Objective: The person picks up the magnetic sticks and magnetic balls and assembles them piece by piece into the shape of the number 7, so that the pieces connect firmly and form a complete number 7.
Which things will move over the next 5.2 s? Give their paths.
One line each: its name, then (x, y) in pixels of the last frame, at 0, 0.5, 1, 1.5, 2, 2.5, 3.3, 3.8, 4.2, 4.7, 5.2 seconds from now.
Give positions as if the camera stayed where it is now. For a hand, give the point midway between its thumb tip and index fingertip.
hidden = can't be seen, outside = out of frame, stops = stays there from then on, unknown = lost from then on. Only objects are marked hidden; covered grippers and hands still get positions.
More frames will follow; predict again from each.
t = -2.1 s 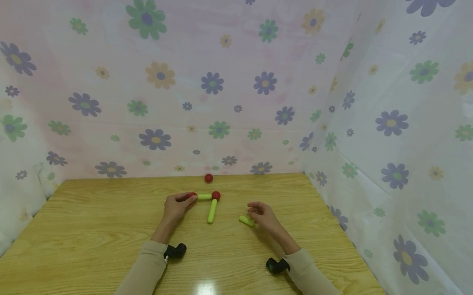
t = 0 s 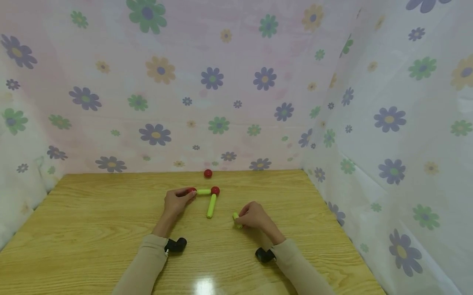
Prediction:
short yellow-green magnetic stick: (237, 220) (232, 222) (228, 222) (219, 230) (214, 228) (211, 228) (208, 226) (208, 225) stops
right hand: (241, 223) (236, 226) (232, 223) (223, 229) (217, 232) (214, 230) (211, 228) (211, 227) (211, 225) (211, 225) (213, 222)

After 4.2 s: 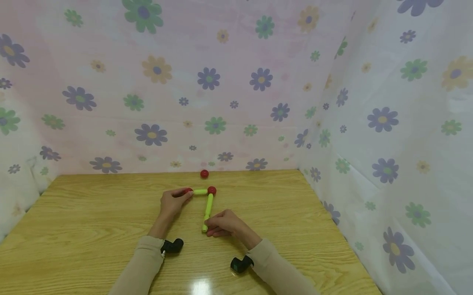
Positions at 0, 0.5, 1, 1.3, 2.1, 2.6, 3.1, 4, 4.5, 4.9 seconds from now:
assembly of yellow-green magnetic sticks and red balls: (211, 197) (211, 197) (212, 196) (213, 195) (223, 191) (227, 189) stops
short yellow-green magnetic stick: (205, 225) (205, 225) (207, 223) (210, 221) (219, 214) (222, 211) stops
left hand: (193, 191) (191, 191) (192, 192) (193, 192) (199, 184) (192, 177) (189, 168) (204, 172) (208, 173) (211, 175)
right hand: (208, 225) (208, 226) (210, 222) (212, 220) (221, 214) (226, 211) stops

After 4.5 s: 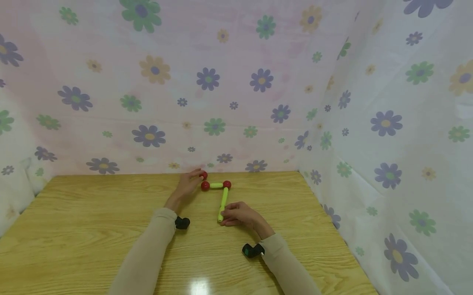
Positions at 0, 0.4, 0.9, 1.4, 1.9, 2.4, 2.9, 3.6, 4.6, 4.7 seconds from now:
red magnetic ball: (203, 175) (204, 175) (203, 176) (200, 175) (197, 176) (195, 177) (194, 177) (195, 175) (194, 194) (195, 196)
left hand: (207, 175) (210, 177) (209, 177) (203, 175) (201, 175) (199, 174) (199, 177) (200, 175) (199, 194) (200, 197)

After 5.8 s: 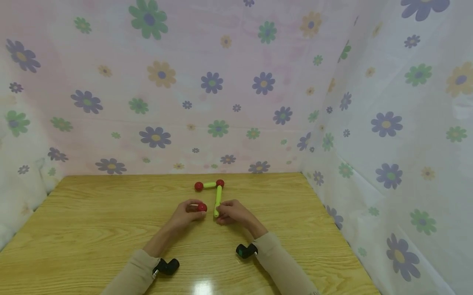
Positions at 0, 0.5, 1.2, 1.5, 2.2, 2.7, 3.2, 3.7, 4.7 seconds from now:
red magnetic ball: (202, 207) (203, 210) (204, 212) (206, 215) (206, 216) (206, 214) (207, 215) stops
left hand: (208, 209) (209, 211) (211, 215) (213, 218) (213, 218) (212, 215) (213, 217) stops

